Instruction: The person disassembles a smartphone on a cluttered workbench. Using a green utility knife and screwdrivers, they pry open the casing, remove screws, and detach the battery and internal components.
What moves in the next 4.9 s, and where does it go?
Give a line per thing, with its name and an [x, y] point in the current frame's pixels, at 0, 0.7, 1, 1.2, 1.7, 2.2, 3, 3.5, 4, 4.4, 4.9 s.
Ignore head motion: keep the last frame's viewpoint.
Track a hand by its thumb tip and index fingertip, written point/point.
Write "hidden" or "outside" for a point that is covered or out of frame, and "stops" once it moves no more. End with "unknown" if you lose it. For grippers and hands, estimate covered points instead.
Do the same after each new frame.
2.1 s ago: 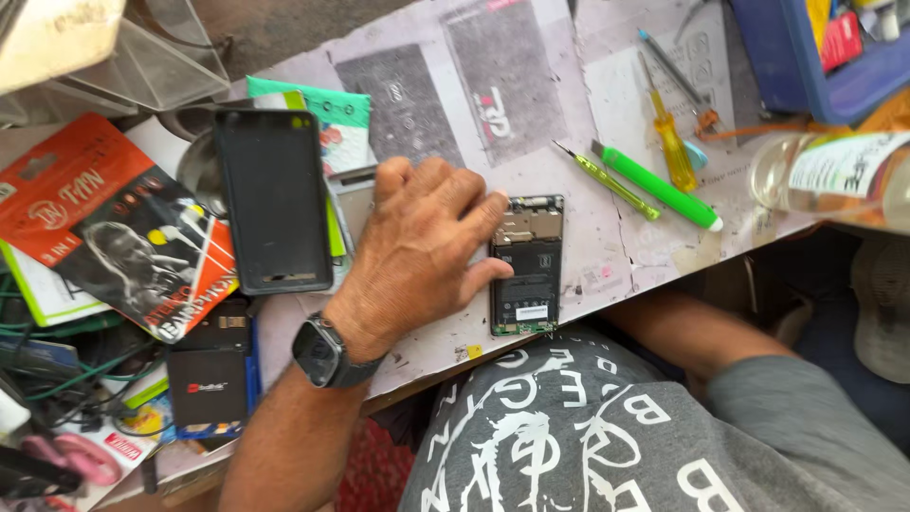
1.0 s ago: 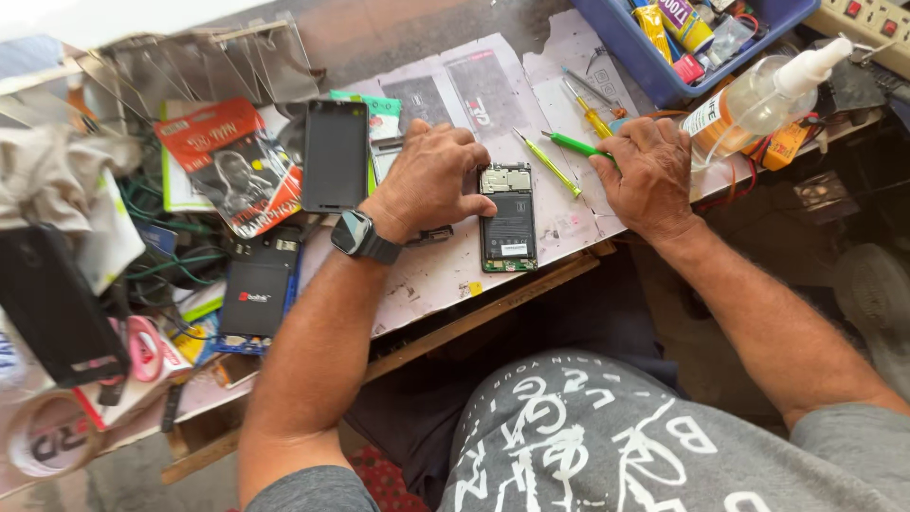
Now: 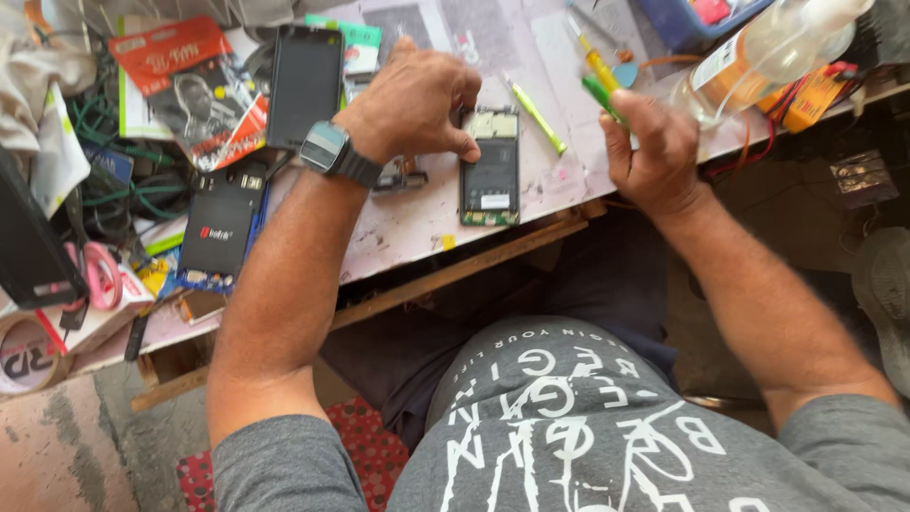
green utility knife: [611, 107] [604, 108] [582, 163] [575, 170] [571, 166] [571, 167] [589, 151] [589, 151] [595, 141] [574, 176] [555, 193]
left hand: [476, 158]/[463, 115] [486, 128]/[480, 105] [471, 125]/[485, 95] [478, 142]/[484, 98] stops
right hand: [606, 111]/[612, 88] [575, 143]/[593, 97] [558, 155]/[556, 132] [552, 154]/[544, 128] [548, 151]/[543, 126] [546, 154]/[548, 131] [571, 138]/[565, 130] [570, 143]/[563, 127] [585, 124]/[572, 123] [544, 173]/[539, 147] [542, 193]/[522, 163]

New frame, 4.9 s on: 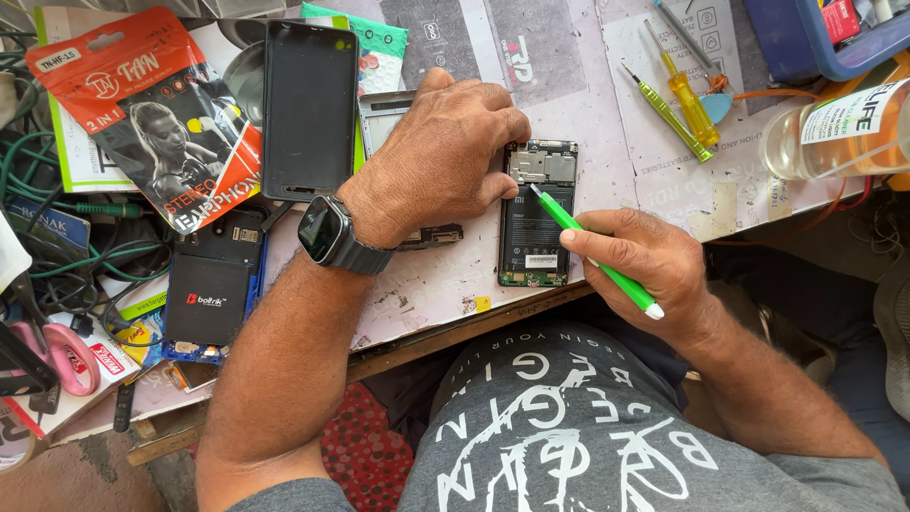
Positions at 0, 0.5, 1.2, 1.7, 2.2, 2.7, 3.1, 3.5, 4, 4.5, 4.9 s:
green utility knife: [596, 252] [576, 255] [569, 248] [570, 249] [575, 251] [574, 259] [578, 262] [594, 255] [602, 260] [594, 267] [601, 271]
left hand: [514, 192]/[524, 141] [514, 191]/[524, 140] [518, 185]/[522, 134] [515, 187]/[521, 136] [516, 178]/[524, 128] [510, 199]/[509, 143] [518, 206]/[508, 145] [515, 206]/[505, 148] [513, 207]/[507, 148] [512, 207]/[504, 152] [515, 211]/[501, 152]
right hand: [583, 255]/[566, 234] [571, 263]/[551, 245] [566, 258]/[550, 239] [566, 255]/[550, 239] [573, 258]/[555, 239] [577, 272]/[556, 246] [574, 276]/[557, 253] [576, 261]/[579, 236] [575, 261]/[587, 231] [577, 276]/[576, 253] [575, 265]/[587, 238]

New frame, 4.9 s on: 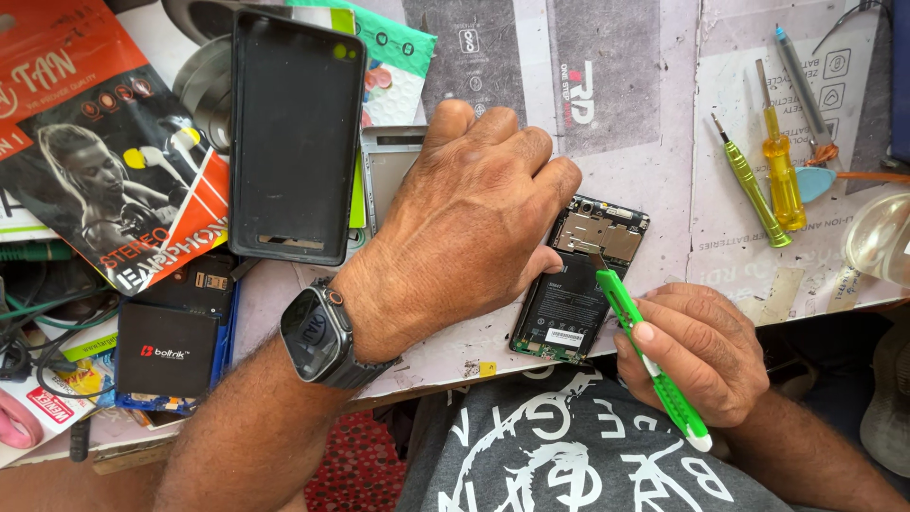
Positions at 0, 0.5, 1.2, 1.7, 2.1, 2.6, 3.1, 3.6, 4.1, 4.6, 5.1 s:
green utility knife: [651, 356] [655, 350] [681, 344] [726, 354] [722, 349] [729, 344] [723, 339] [711, 234] [723, 215] [723, 215] [743, 184]
lime-green precision screwdriver: [751, 182] [751, 182] [751, 182] [751, 182] [751, 182] [751, 182] [751, 182] [751, 182] [780, 157] [802, 163] [776, 162]
left hand: [562, 266]/[559, 194] [554, 270]/[577, 190] [552, 267]/[582, 188] [556, 269]/[588, 186] [557, 269]/[592, 184] [559, 270]/[593, 185] [569, 280]/[596, 177] [565, 288]/[579, 197] [568, 287]/[583, 207] [565, 274]/[582, 198] [563, 272]/[583, 194]
right hand: [617, 327]/[645, 321] [622, 320]/[651, 317] [649, 316]/[683, 305] [691, 325]/[723, 309] [692, 321]/[727, 313] [697, 317]/[741, 312] [691, 310]/[736, 306] [700, 234]/[684, 222] [775, 189]/[806, 170] [808, 193]/[840, 179] [749, 204]/[754, 168]

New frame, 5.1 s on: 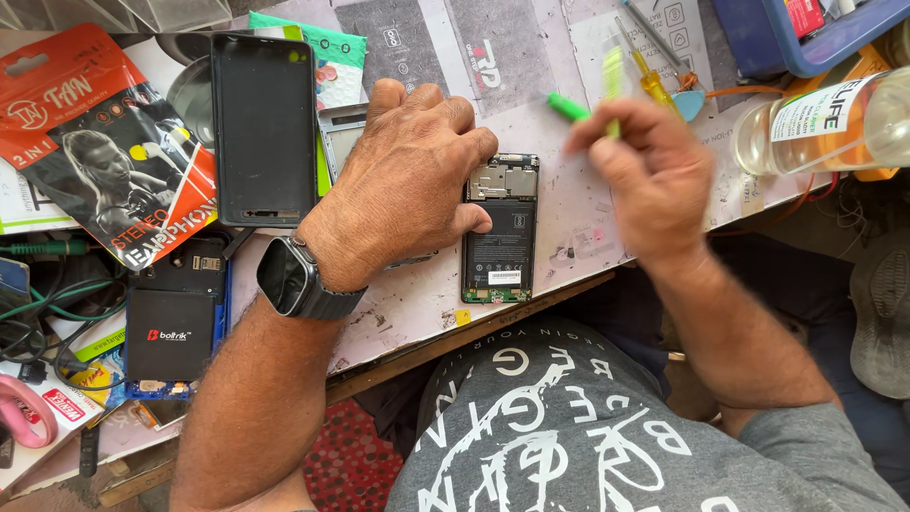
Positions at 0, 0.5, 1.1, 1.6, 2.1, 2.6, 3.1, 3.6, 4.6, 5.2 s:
green utility knife: [587, 119] [606, 96] stops
lime-green precision screwdriver: [613, 107] [612, 166] [613, 144] [605, 159] [612, 136] [605, 147] [596, 152] stops
left hand: [487, 229]/[485, 160] [486, 226]/[486, 158] [487, 225]/[485, 157] [486, 226]/[486, 158] [486, 198]/[487, 155] stops
right hand: [602, 138]/[597, 112] [596, 180]/[613, 144] [597, 162]/[663, 114] [577, 176]/[621, 125] [594, 141]/[652, 104] [578, 160]/[622, 126] [580, 172]/[595, 147] [587, 162]/[605, 135] [577, 175]/[591, 145] [572, 185]/[593, 144]

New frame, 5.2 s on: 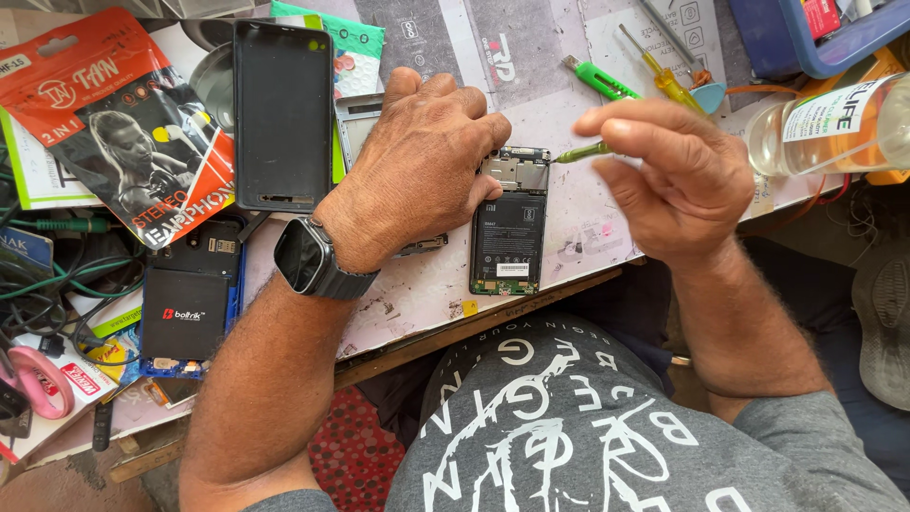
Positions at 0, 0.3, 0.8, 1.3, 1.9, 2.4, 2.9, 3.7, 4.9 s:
lime-green precision screwdriver: [611, 146] [607, 155] [607, 161] [607, 160] [618, 149] [619, 144] [623, 143] [621, 146] [717, 145]
left hand: [497, 190]/[496, 147] [495, 191]/[491, 147] [497, 190]/[494, 146] [500, 191]/[494, 146] [499, 189]/[496, 145] [498, 191]/[495, 144] [496, 193]/[493, 147] [499, 194]/[493, 145] [399, 175]/[393, 159]
right hand: [585, 177]/[609, 136] [584, 169]/[607, 134] [582, 173]/[604, 142] [581, 175]/[607, 137] [595, 169]/[620, 131] [616, 150]/[634, 118] [620, 152]/[641, 120] [617, 158]/[638, 123] [733, 157]/[814, 94]

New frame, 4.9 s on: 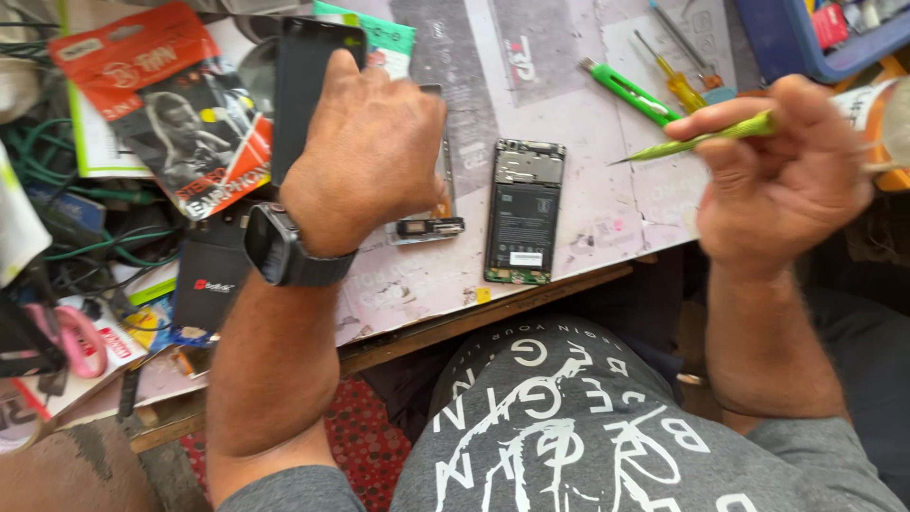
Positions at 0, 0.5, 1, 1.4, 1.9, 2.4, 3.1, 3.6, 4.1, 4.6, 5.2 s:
lime-green precision screwdriver: [700, 139] [655, 161] [614, 139] [610, 137] [638, 173] [577, 224] [544, 248] [539, 245] [534, 246] [587, 245] [591, 182]
left hand: [415, 168]/[411, 154] [507, 180]/[515, 157] [503, 163]/[503, 168] [483, 158]/[511, 156] [480, 155]/[509, 157] [479, 152]/[509, 151] [485, 166]/[508, 154] [491, 178]/[498, 156] [493, 179]/[507, 148] [493, 181]/[502, 159] [496, 178]/[502, 156]
right hand: [714, 150]/[781, 93] [648, 176]/[689, 169] [618, 163]/[626, 148] [613, 175]/[598, 154] [604, 173]/[622, 156] [557, 229]/[579, 211] [545, 256]/[537, 242] [536, 260]/[531, 248] [531, 260]/[527, 248] [571, 242]/[576, 227] [574, 193]/[631, 153]

